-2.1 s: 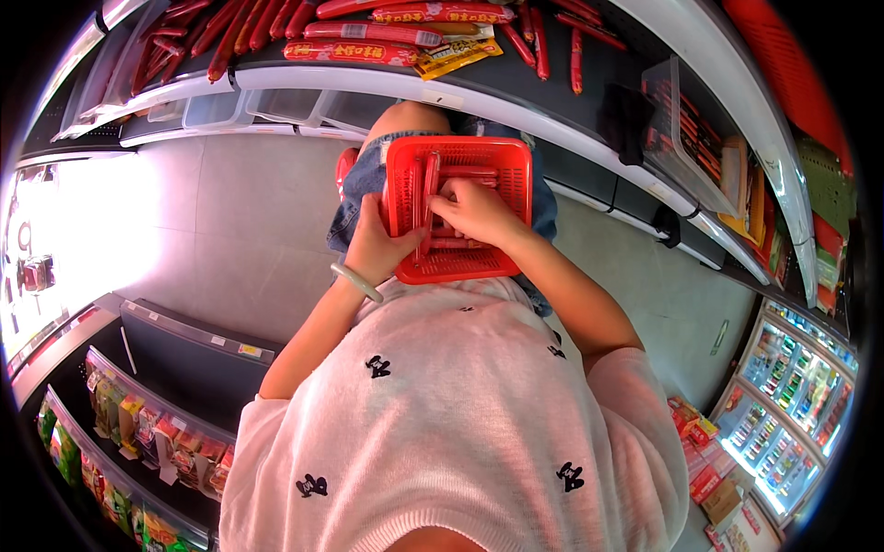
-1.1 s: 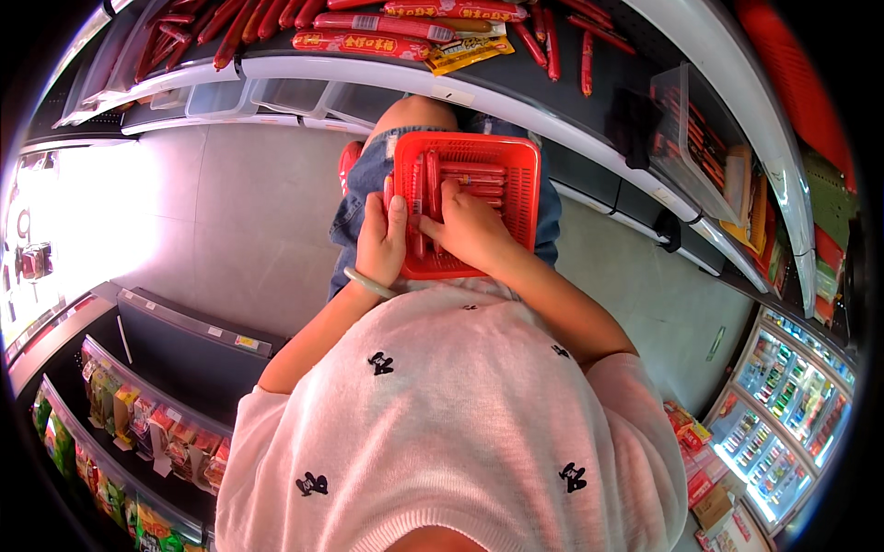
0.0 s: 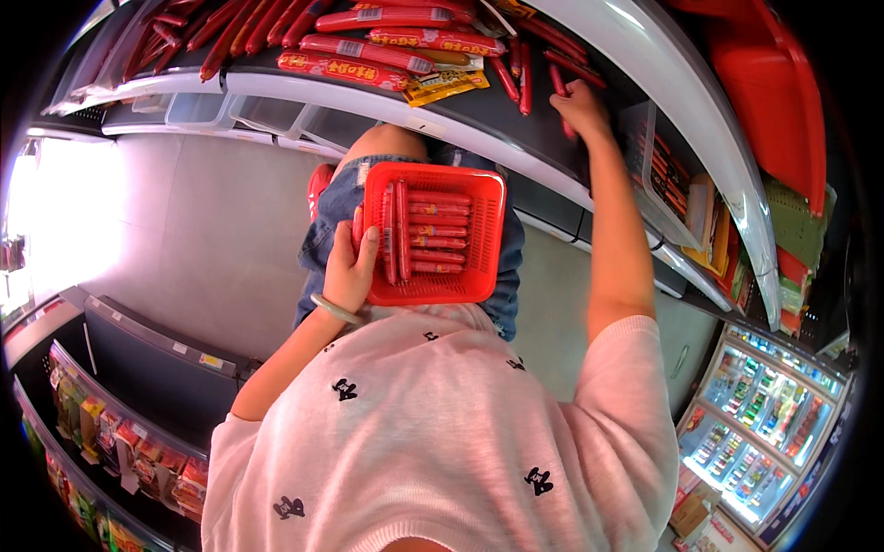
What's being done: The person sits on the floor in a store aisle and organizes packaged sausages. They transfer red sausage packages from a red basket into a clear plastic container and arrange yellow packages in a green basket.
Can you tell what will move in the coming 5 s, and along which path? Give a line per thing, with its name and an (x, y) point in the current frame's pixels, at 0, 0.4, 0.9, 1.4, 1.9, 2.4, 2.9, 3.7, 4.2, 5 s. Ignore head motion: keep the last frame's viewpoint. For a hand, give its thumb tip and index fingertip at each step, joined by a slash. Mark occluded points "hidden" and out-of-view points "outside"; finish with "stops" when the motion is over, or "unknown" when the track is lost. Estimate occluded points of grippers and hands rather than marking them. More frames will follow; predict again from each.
bunch of red sausages: (562, 97) (555, 38) (578, 102) (413, 233) (323, 227) (340, 233) (379, 235) (339, 228) (340, 228) (336, 222)
left hand: (373, 230)/(370, 233) (377, 229)/(371, 232) (341, 211)/(362, 205) (415, 213)/(425, 204) (327, 207)/(329, 187) (345, 216)/(350, 200) (389, 219)/(395, 206) (347, 208)/(351, 198) (340, 204)/(355, 194) (335, 193)/(354, 181)
right hand: (555, 92)/(569, 91) (554, 43)/(561, 24) (563, 94)/(567, 91) (439, 208)/(428, 209) (426, 226)/(427, 214) (416, 233)/(429, 223) (430, 232)/(428, 224) (422, 232)/(432, 221) (419, 229)/(431, 224) (432, 233)/(441, 230)

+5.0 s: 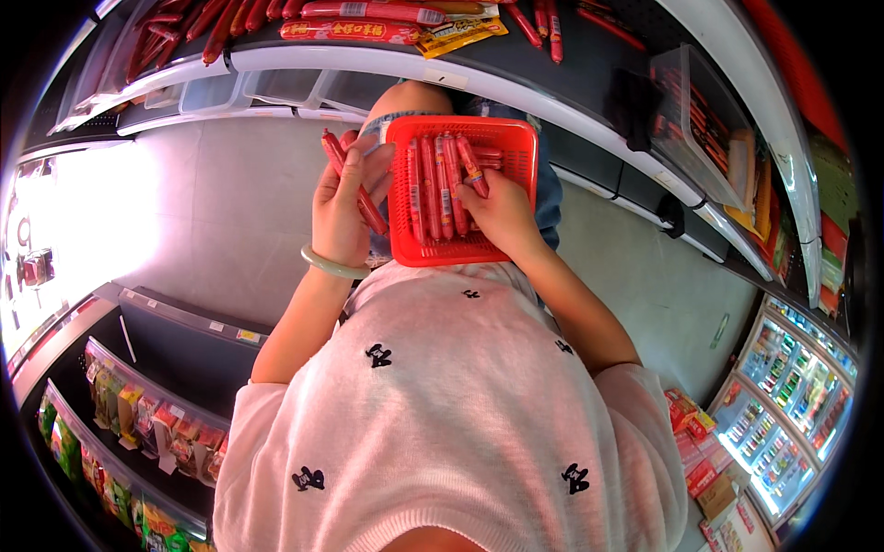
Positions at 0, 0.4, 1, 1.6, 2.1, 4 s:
bunch of red sausages: (354, 182) (360, 182) (408, 192) (377, 198) (403, 192) (391, 186)
pair of red sausages: (550, 26) (550, 26) (550, 26) (561, 39) (493, 193) (474, 184)
left hand: (351, 154)/(371, 141) (359, 155)/(378, 143) (384, 155)/(414, 150) (352, 166)/(377, 165) (403, 166)/(415, 158) (386, 160)/(404, 155)
right hand: (461, 189)/(471, 185) (462, 186)/(475, 179) (433, 163)/(444, 168) (540, 33)/(551, 47) (480, 203)/(470, 194) (505, 199)/(513, 201)

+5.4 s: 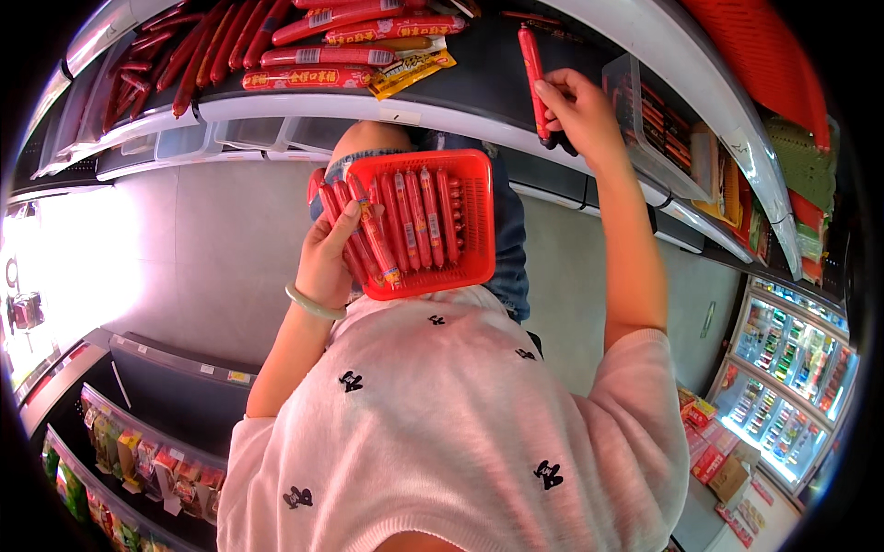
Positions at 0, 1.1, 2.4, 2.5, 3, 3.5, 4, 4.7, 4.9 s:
bunch of red sausages: (358, 230) (359, 230) (350, 231) (369, 235) (319, 215) (431, 258) (437, 257) (424, 257) (429, 257)
thin red sausage: (535, 81) (453, 205) (451, 191) (451, 191) (451, 191) hidden hidden hidden hidden
orange and black snack sticks: hidden hidden hidden hidden (538, 20) (538, 20) (578, 69) (620, 137) (683, 183)
left hand: (348, 204)/(366, 199) (350, 203)/(365, 196) (363, 202)/(371, 188) (369, 206)/(381, 191) (322, 196)/(330, 177) (433, 240)/(440, 217) (433, 252)/(441, 239) (422, 254)/(434, 235) (427, 251)/(435, 232)
right hand: (542, 79)/(543, 84) (469, 226)/(471, 229) (430, 243)/(426, 226) (419, 262)/(415, 239) (437, 250)/(431, 235) (484, 218)/(478, 206) (545, 29)/(549, 19) (608, 115)/(597, 128) (691, 163)/(674, 169)

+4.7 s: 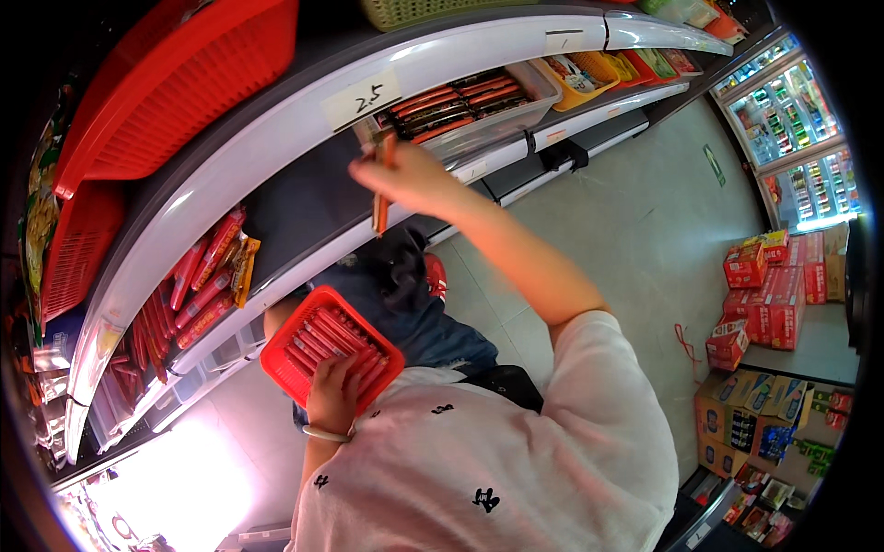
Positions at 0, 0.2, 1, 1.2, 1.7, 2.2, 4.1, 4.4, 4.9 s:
small red plastic basket: (331, 353) (334, 353) (333, 350) (332, 351) (332, 355) (334, 366) (348, 365) stops
black cloth: (398, 269) (398, 269) (398, 269) (398, 269) (398, 269) (451, 268) (310, 195) (306, 235) (339, 195)
orange and black snack sticks: (380, 177) (477, 136) (432, 126) (432, 128) (447, 116) hidden hidden hidden hidden
left hand: (356, 376)/(354, 357) (359, 370)/(355, 353) (361, 374)/(356, 352) (361, 374)/(355, 352) (348, 377)/(346, 361) (303, 401)/(296, 392) (316, 399)/(316, 386) (317, 398)/(316, 385) (310, 395)/(318, 385)
right hand: (357, 171)/(375, 180) (468, 108)/(466, 129) (370, 100)/(384, 117) (385, 101)/(394, 114) (450, 211)/(445, 205) (439, 292)/(436, 274) (287, 217)/(288, 195) (314, 260)/(310, 249) (377, 166)/(374, 159)

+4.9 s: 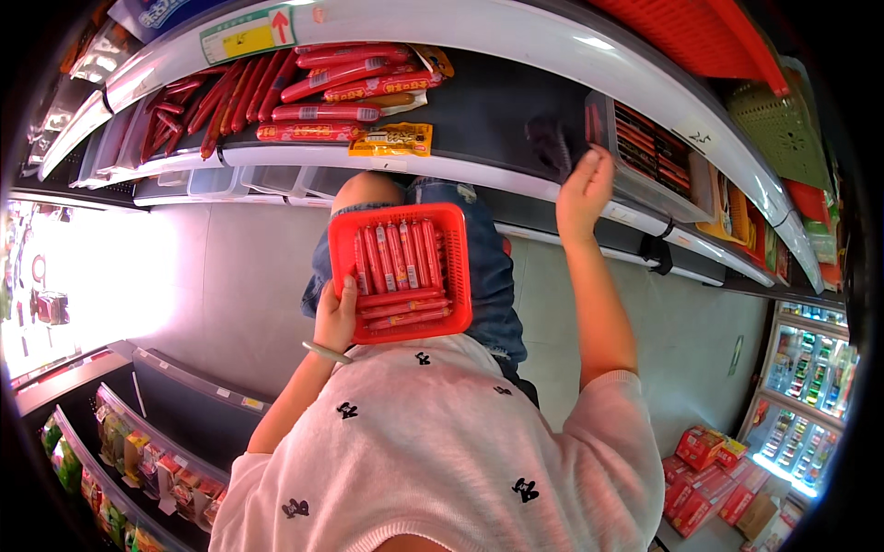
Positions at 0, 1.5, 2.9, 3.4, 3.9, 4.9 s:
small red plastic basket: (401, 272) (541, 112) stops
black cloth: (555, 145) (579, 295) (371, 251) (409, 228) (410, 215) (343, 301)
green plastic basket: hidden hidden (355, 181) (411, 179) (419, 189) (371, 260)
yellow snack packet: (391, 139) (391, 139) (391, 139) (415, 99) (406, 153) (391, 260)
yellow snack packet: (432, 61) (432, 61) (432, 61) (432, 61) (427, 46) (383, 244)
left hand: (347, 277)/(356, 273) (494, 92)/(474, 67) (367, 217)/(377, 222) (404, 179)/(397, 201) (406, 180)/(401, 197) (351, 261)/(358, 277)
right hand: (590, 152)/(585, 144) (620, 286)/(606, 281) (370, 201)/(374, 177) (428, 120)/(444, 112) (422, 64)/(448, 31) (389, 265)/(394, 241)

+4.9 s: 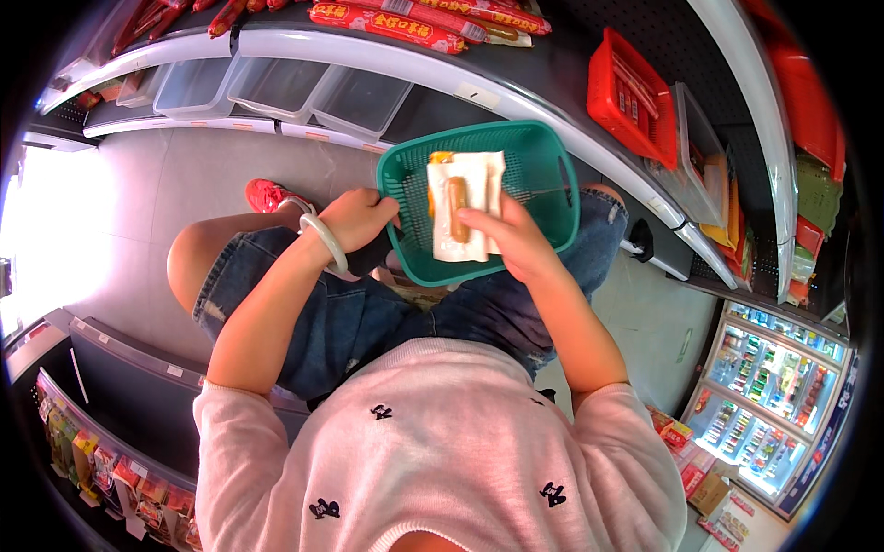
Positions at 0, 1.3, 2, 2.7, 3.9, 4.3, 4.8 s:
black cloth: (365, 254) (377, 259) (378, 263) stops
green plastic basket: (478, 201) (481, 205) (489, 201) (491, 202) (496, 203) (498, 203) (491, 199)
yellow snack packet: (464, 207) (436, 214) stops
yellow snack packet: (439, 186) (502, 178) (494, 185) (500, 201) stops
yellow snack packet with white back: (504, 33) (504, 33) (504, 33) (504, 33) (527, 182) stops
left hand: (393, 202)/(389, 224) (402, 211)/(398, 232) (404, 215)/(399, 234) stops
right hand: (463, 212)/(458, 185) (495, 186)/(512, 177) (463, 198)/(463, 168) (548, 78)/(548, 70) (538, 204)/(553, 202) (551, 57)/(572, 79) (534, 12)/(539, 18)

